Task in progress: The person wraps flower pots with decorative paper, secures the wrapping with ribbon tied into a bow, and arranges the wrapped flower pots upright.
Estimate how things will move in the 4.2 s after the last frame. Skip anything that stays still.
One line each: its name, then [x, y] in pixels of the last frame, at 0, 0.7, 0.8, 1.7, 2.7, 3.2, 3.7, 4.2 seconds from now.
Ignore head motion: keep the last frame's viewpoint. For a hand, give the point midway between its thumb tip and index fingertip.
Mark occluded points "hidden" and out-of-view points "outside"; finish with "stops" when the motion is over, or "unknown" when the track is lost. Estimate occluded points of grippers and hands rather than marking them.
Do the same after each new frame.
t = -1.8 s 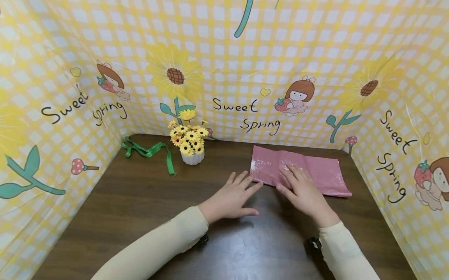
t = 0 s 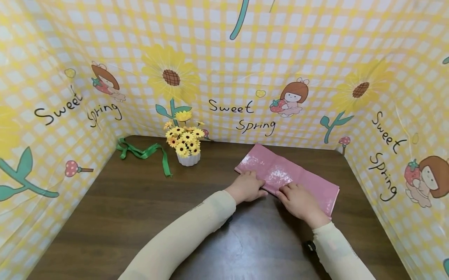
pink wrapping paper: [286, 177] [285, 180] [284, 180] [279, 186] [282, 185] [284, 185] stops
right hand: [271, 190] [277, 164] [275, 165] [274, 180] [277, 183] [282, 181] [302, 182] [300, 184]

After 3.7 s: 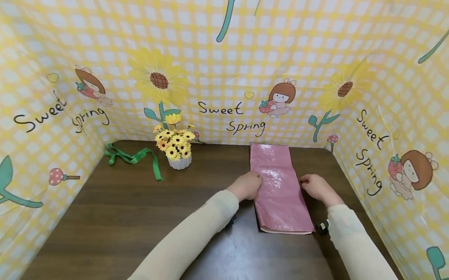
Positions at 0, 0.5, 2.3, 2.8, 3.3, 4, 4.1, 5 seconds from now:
pink wrapping paper: [277, 184] [278, 183] [278, 184] [279, 187] [279, 186] [275, 188] [273, 187] [251, 184]
left hand: [251, 185] [251, 185] [255, 178] [287, 171] [289, 169] [264, 160] [258, 159] [208, 162]

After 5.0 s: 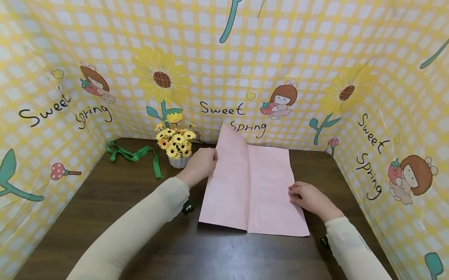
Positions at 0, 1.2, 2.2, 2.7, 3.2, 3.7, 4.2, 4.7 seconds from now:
left hand: [208, 161] [197, 178] [200, 187] [199, 186] [198, 188] [180, 173] [164, 152] [171, 150]

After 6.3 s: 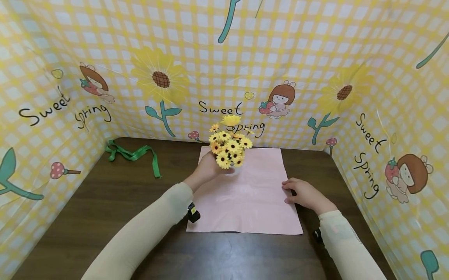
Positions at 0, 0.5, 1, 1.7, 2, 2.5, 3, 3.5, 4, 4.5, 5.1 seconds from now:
pink wrapping paper: [242, 187] [242, 187] [242, 187] [234, 192] [224, 194] stops
white pot of yellow flowers: [229, 150] [246, 158] [249, 164] [239, 167] [229, 169] [227, 169] [234, 167] [245, 167] [249, 166] [256, 168] [262, 172]
left hand: [224, 158] [239, 165] [240, 169] [230, 172] [221, 174] [218, 177] [220, 175] [225, 174] [227, 174] [232, 175] [237, 176]
right hand: [275, 193] [275, 192] [275, 193] [267, 194] [260, 197] stops

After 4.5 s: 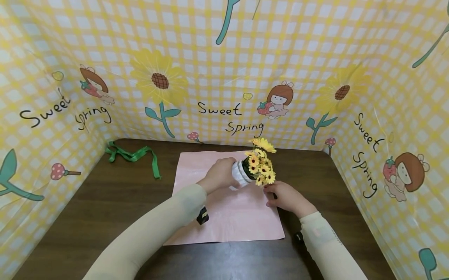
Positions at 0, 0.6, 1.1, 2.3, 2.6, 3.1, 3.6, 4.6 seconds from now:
white pot of yellow flowers: [255, 168] [261, 172] [263, 172] [265, 179] [261, 180] [259, 180] stops
left hand: [231, 175] [236, 176] [237, 176] [244, 178] [243, 178] [242, 177] [192, 165] [170, 186]
right hand: [257, 197] [258, 197] [258, 197] [261, 204] [246, 174] [243, 177] stops

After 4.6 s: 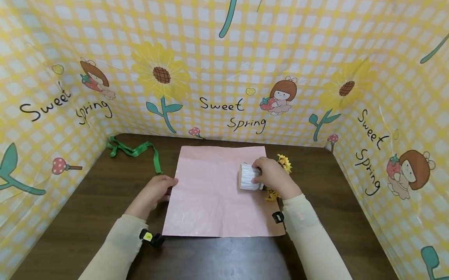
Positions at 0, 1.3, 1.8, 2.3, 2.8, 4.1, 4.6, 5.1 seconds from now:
pink wrapping paper: [223, 187] [228, 187] [233, 187] [238, 186] [244, 184] [241, 185] [249, 179] [251, 181]
white pot of yellow flowers: [258, 177] [258, 177] [258, 177] [259, 177] [272, 180] [259, 178] [278, 176] [281, 171]
left hand: [171, 182] [202, 159] [227, 152] [236, 154] [249, 157] [231, 156] [240, 163] [244, 168]

